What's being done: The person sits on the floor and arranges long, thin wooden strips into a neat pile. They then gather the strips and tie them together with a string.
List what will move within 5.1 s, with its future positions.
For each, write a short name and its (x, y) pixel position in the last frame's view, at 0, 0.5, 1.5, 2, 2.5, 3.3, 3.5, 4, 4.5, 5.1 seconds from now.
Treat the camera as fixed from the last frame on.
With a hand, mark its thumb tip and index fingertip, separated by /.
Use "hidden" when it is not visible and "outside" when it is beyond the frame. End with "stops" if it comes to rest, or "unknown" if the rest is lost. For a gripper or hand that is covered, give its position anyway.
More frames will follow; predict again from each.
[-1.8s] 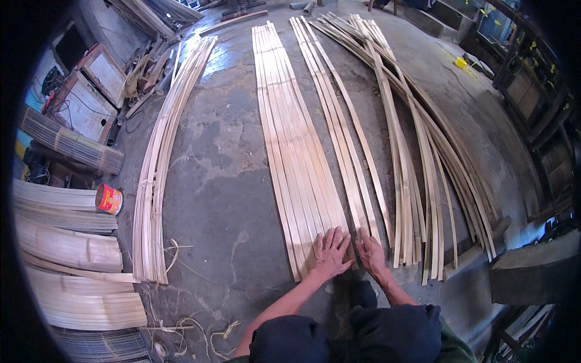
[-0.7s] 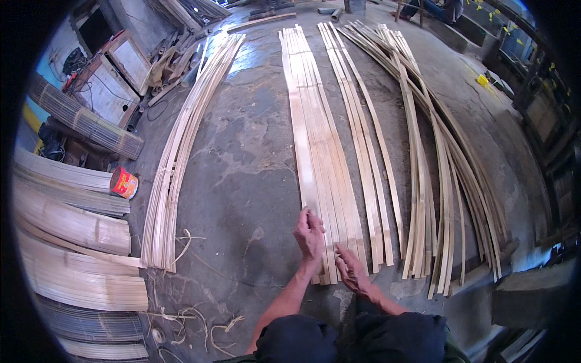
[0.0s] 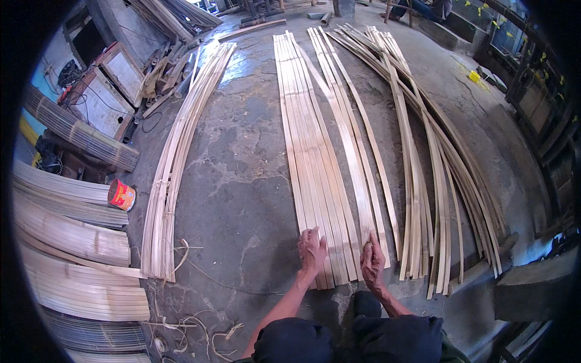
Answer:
pale bamboo strip: (350, 145) (334, 151) (349, 182) (347, 184) (338, 162) stops
pale bamboo strip: (290, 154) (290, 154) (290, 154) (293, 175) (289, 173) (338, 150) (346, 154) (347, 159) (344, 157) (342, 152)
pale bamboo strip: (354, 157) (354, 157) (354, 157) (354, 157) (354, 157) (354, 157) (354, 157) (354, 157) (354, 157) (359, 145)
left hand: (323, 239)/(316, 228) (306, 241)/(294, 230) (305, 240)/(295, 227) (304, 240)/(295, 228) (300, 236)/(294, 233) (345, 242)/(341, 229) (357, 257)/(359, 240) (361, 268)/(363, 248) (359, 269)/(366, 248) (367, 270)/(370, 250)
right hand: (367, 245)/(368, 232) (364, 248)/(365, 235) (363, 253)/(368, 241) (362, 256)/(368, 243) (358, 261)/(361, 249) (360, 251)/(366, 237) (368, 246)/(372, 233) (368, 248)/(371, 234) (372, 247)/(377, 232) (379, 248)/(381, 235)

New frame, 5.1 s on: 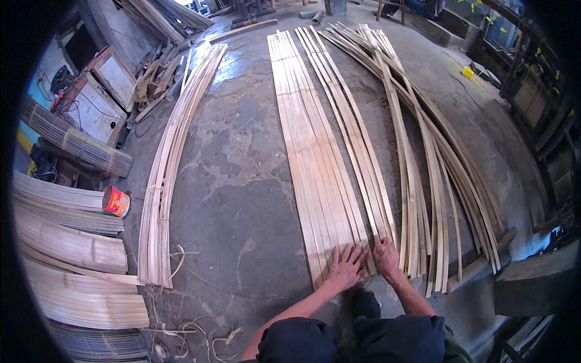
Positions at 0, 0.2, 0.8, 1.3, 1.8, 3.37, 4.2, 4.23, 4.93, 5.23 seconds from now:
pale bamboo strip: (350, 147) (341, 152) (340, 152) (337, 155) (337, 155) (337, 155) (337, 155) (337, 155) (337, 155) hidden
pale bamboo strip: (356, 147) (356, 147) (356, 147) (344, 153) (281, 148) (335, 155) (347, 147) (347, 147) (343, 148) (339, 148)
left hand: (362, 271)/(364, 251) (360, 272)/(363, 251) (359, 273)/(359, 250) (355, 261)/(352, 244) (299, 224)/(294, 217) (347, 236)/(338, 221) (341, 279)/(340, 271) (342, 280)/(341, 272) (354, 265)/(353, 254) (356, 246)/(354, 225)
right hand: (374, 248)/(375, 236) (370, 250)/(372, 236) (365, 246)/(368, 235) (367, 248)/(370, 236) (306, 261)/(305, 247) (356, 263)/(361, 247) (366, 247)/(366, 235) (366, 247)/(366, 235) (370, 245)/(371, 234) (367, 249)/(369, 235)

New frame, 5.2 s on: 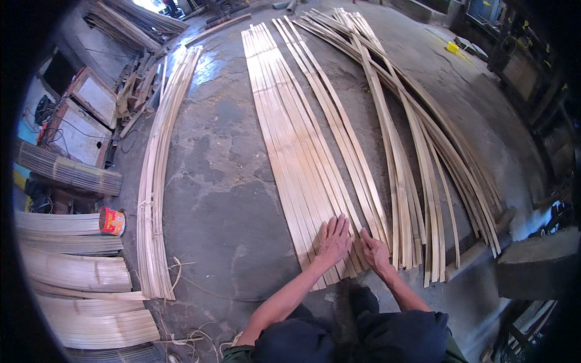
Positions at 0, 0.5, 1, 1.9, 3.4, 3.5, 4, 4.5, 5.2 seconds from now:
pale bamboo strip: (323, 141) (329, 155) (328, 150) (323, 139) (319, 145) stops
pale bamboo strip: (340, 139) (340, 139) (340, 139) (340, 139) (333, 127) (323, 132) (330, 139) (333, 140) (337, 141)
left hand: (350, 239)/(346, 219) (351, 240)/(346, 219) (351, 239)/(346, 219) (359, 227)/(350, 217) (356, 219)/(352, 206) (349, 222)/(345, 207) (350, 231)/(344, 211) (350, 232)/(344, 212) (356, 236)/(351, 215)
right hand: (362, 242)/(363, 227) (361, 242)/(363, 229) (362, 243)/(363, 230) (365, 242)/(366, 231) (368, 237)/(378, 220) (361, 237)/(368, 222) (363, 240)/(365, 225) (370, 237)/(373, 224) (372, 236)/(377, 222)

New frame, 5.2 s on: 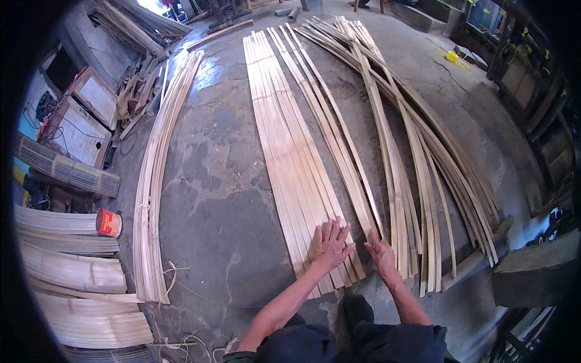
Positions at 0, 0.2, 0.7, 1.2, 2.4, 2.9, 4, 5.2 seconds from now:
pale bamboo strip: (342, 150) (342, 150) (342, 150) (342, 150) (342, 150) (342, 150) (335, 156) (342, 163)
right hand: (368, 245)/(373, 231) (373, 243)/(378, 230) (375, 246)/(377, 233) (374, 239)/(377, 232) (356, 242)/(359, 231) (356, 244)/(360, 230) (375, 245)/(375, 231) (371, 252)/(373, 241)

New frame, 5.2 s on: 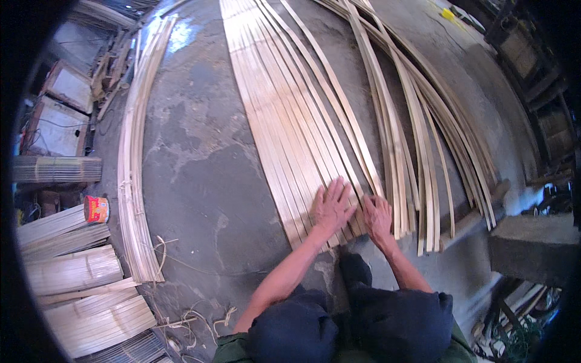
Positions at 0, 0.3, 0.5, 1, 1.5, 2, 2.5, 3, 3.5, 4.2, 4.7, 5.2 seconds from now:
pale bamboo strip: (331, 109) (326, 106) (328, 104) (322, 104) stops
pale bamboo strip: (342, 109) (342, 109) (342, 109) (342, 109) (342, 109) (342, 109) (342, 109) (323, 90) (324, 92) (332, 99) stops
pale bamboo strip: (350, 107) (350, 107) (350, 107) (350, 107) (345, 102) (328, 87) (331, 90) (331, 83) (324, 86) (331, 95) (349, 99) (378, 66)
right hand: (366, 207)/(368, 195) (363, 206)/(366, 194) (367, 202)/(368, 187) (365, 205)/(363, 190) (370, 197)/(373, 180) (366, 202)/(375, 183) (366, 200)/(375, 187) (377, 187)/(386, 179) (366, 191)/(374, 184) (372, 187)/(374, 176) (369, 190)/(373, 177) (382, 176)/(390, 161)

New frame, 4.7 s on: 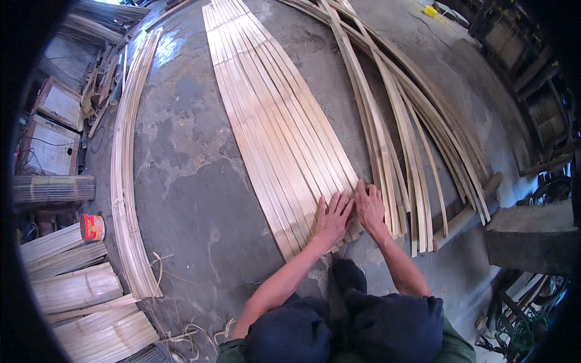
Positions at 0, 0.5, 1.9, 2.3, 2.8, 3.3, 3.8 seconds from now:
pale bamboo strip: (314, 109) (314, 109) (314, 109) (314, 109) (314, 109) (314, 109) (298, 106)
pale bamboo strip: (320, 109) (320, 109) (320, 109) (308, 104) (375, 66) (397, 90) (400, 98)
pale bamboo strip: (325, 109) (326, 82) hidden hidden hidden hidden hidden
left hand: (350, 221)/(352, 200) (338, 221)/(336, 201) (291, 278)/(285, 265) stops
right hand: (357, 194)/(361, 181) (368, 181)/(376, 165) (413, 169)/(412, 161) (350, 187)/(354, 182) (403, 168)/(411, 152) (419, 180)/(426, 169) (340, 198)/(345, 193)

